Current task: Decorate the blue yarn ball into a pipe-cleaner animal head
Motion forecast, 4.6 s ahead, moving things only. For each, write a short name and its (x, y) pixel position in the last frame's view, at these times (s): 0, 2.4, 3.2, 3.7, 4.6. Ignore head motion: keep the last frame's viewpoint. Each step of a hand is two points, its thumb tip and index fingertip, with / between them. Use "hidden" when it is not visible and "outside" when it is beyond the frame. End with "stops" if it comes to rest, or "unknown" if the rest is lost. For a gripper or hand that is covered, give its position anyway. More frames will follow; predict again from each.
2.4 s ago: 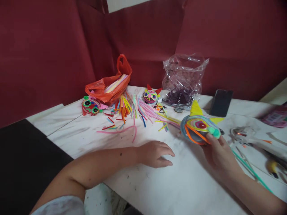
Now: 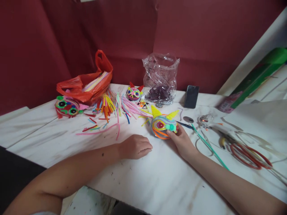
short red pipe cleaner: hidden hidden (93, 123) (141, 141) (155, 144)
left hand: (151, 150)/(152, 151) (85, 118)/(85, 120) (92, 122)/(91, 123) (136, 142)/(138, 145) (149, 146)/(147, 150)
right hand: (167, 130)/(168, 121) (181, 128)/(175, 125) (161, 156)/(156, 152) (158, 151)/(155, 150) (160, 142)/(158, 142)

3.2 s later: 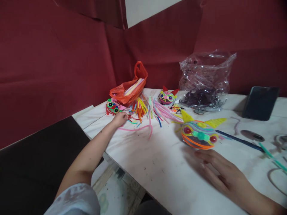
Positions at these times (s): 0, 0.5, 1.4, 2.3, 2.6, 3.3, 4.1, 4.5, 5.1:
short red pipe cleaner: (130, 120) (177, 144) (195, 151) (197, 154) (195, 144) (198, 152) (202, 144) (198, 142) (202, 139)
left hand: (129, 119)/(128, 119) (171, 143)/(173, 147) (186, 152)/(183, 155) (195, 158)/(192, 163) (192, 147)/(189, 151) (195, 154)/(194, 158) (197, 145)/(192, 149) (187, 130)/(184, 126) (200, 132)/(183, 113)
right hand: (202, 167)/(195, 160) (199, 159)/(193, 158) (201, 150)/(199, 150) (202, 154)/(202, 163) (204, 148)/(199, 149) (202, 151)/(202, 155) (209, 148)/(206, 153) (208, 145)/(207, 150) (207, 140)/(207, 145)

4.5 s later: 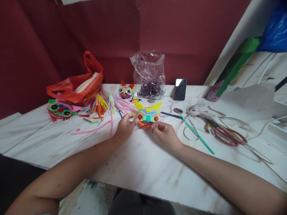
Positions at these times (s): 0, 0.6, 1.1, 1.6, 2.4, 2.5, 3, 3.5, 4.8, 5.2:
short red pipe cleaner: (146, 126) (149, 123) (153, 122) (156, 114) (151, 120) (151, 120) (153, 120) (152, 118) stops
left hand: (138, 119)/(137, 116) (148, 118)/(137, 106) (153, 120)/(142, 104) (150, 110)/(150, 105) (147, 112)/(144, 109) (149, 114)/(145, 109) (153, 119)/(144, 107) (150, 117)/(142, 105) (148, 113)/(143, 109) (148, 113)/(144, 108)
right hand: (151, 127)/(152, 131) (152, 123)/(153, 127) (155, 122)/(155, 126) (161, 115)/(160, 118) (156, 122)/(156, 124) (157, 122)/(156, 125) (156, 122)/(156, 125) (156, 120)/(152, 119) stops

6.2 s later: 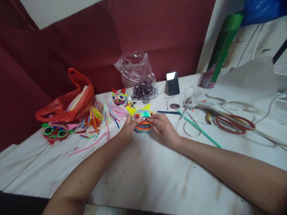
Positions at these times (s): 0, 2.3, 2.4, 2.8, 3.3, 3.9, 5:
left hand: (141, 118)/(138, 113) (139, 117)/(137, 114) (138, 116)/(137, 114) (142, 119)/(142, 121) (148, 125)/(144, 130) (148, 122)/(146, 127) (147, 122)/(145, 123)
right hand: (151, 124)/(146, 121) (154, 122)/(153, 125) (154, 122)/(154, 125) (154, 120)/(154, 124) (149, 123)/(147, 126) (151, 119)/(152, 125) (146, 130)/(149, 133)

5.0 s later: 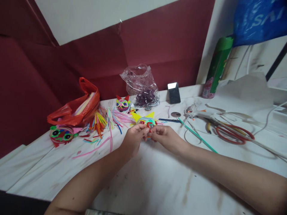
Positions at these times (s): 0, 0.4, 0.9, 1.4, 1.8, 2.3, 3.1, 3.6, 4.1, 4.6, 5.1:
short red pipe cleaner: (149, 126) (149, 131) (150, 128) (154, 125) (155, 127) (151, 125) (151, 125) (156, 132) (156, 131) (158, 133) (160, 134)
red-handled scissors: (229, 131) (229, 131) (229, 131) (224, 122) (223, 121) (217, 136) (173, 152) (174, 154) (175, 154) (181, 156) (185, 156)
left hand: (150, 128)/(148, 129) (149, 129)/(146, 133) (149, 128)/(145, 132) (151, 128)/(147, 131) (151, 128)/(148, 131) (147, 126)/(145, 128) (145, 127)/(144, 129) (153, 133)/(150, 138) (154, 133)/(151, 138) (158, 137)/(153, 141) (159, 139)/(157, 140)
right hand: (149, 135)/(151, 138) (153, 138)/(157, 140) (156, 125)/(156, 126) (222, 127)/(228, 131) (225, 127)/(226, 128) (207, 139)/(202, 131) (165, 152)/(163, 139) (165, 152)/(164, 148) (164, 152)/(166, 151) (169, 153)/(176, 155) (171, 153)/(170, 150)

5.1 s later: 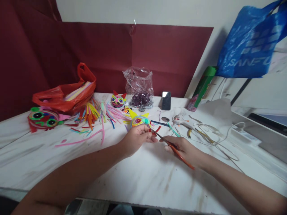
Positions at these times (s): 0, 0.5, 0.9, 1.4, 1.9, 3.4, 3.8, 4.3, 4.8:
short red pipe cleaner: (157, 130) (152, 130) (152, 133) (154, 146) (154, 134) (150, 124) (148, 127) stops
red-handled scissors: (174, 149) (181, 139) (189, 141) (192, 147) stops
left hand: (156, 133)/(153, 135) (154, 131)/(150, 133) (152, 134)/(150, 135) (150, 149)/(149, 150) (152, 134)/(151, 137) (143, 132)/(134, 121) (144, 133)/(135, 123) stops
right hand: (162, 147)/(160, 146) (172, 139)/(172, 139) (190, 143)/(190, 144) (158, 144)/(155, 146) (157, 133)/(157, 137) (150, 125)/(150, 128) (149, 128)/(148, 131) stops

